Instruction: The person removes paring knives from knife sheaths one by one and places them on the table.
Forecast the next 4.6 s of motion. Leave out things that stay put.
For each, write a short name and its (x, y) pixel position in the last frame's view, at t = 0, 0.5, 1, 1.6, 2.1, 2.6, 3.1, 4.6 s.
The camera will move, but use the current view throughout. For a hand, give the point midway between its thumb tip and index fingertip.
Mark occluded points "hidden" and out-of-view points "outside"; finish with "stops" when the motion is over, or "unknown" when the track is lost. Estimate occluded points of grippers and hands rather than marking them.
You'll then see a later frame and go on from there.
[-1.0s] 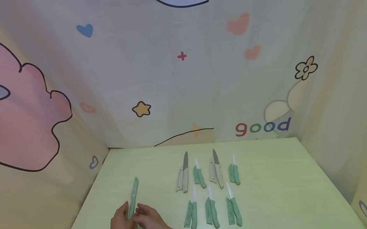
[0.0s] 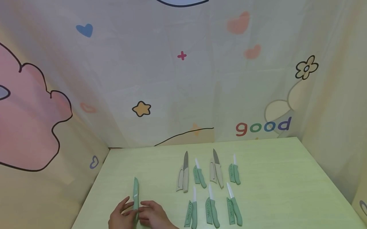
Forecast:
green-handled paring knife with white blade: (136, 200) (145, 199) (158, 198) (175, 198) (189, 198) (201, 201) (205, 203) (206, 209)
mint green knife sheath: (136, 186) (145, 184) (157, 181) (173, 180) (186, 180) (200, 183) (203, 184) (203, 191)
left hand: (136, 199) (145, 196) (159, 196) (177, 197) (190, 198) (202, 201) (206, 202) (203, 181)
right hand: (143, 202) (152, 198) (162, 197) (177, 197) (190, 197) (201, 199) (205, 201) (205, 208)

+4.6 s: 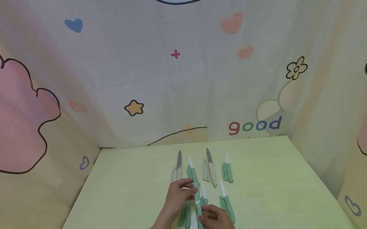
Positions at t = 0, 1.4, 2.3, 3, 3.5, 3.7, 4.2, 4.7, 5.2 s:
green-handled paring knife with white blade: (199, 208) (195, 212) (199, 208) (200, 198) (197, 197) (195, 197) (186, 199) (177, 202) (167, 203)
mint green knife sheath: (196, 190) (190, 187) (187, 190) (194, 204) (192, 207) (190, 207) (182, 209) (172, 214) (163, 214)
left hand: (196, 180) (189, 177) (188, 179) (194, 191) (193, 194) (191, 195) (184, 196) (175, 200) (165, 201)
right hand: (199, 207) (197, 216) (200, 212) (199, 198) (198, 195) (195, 196) (187, 198) (178, 202) (169, 203)

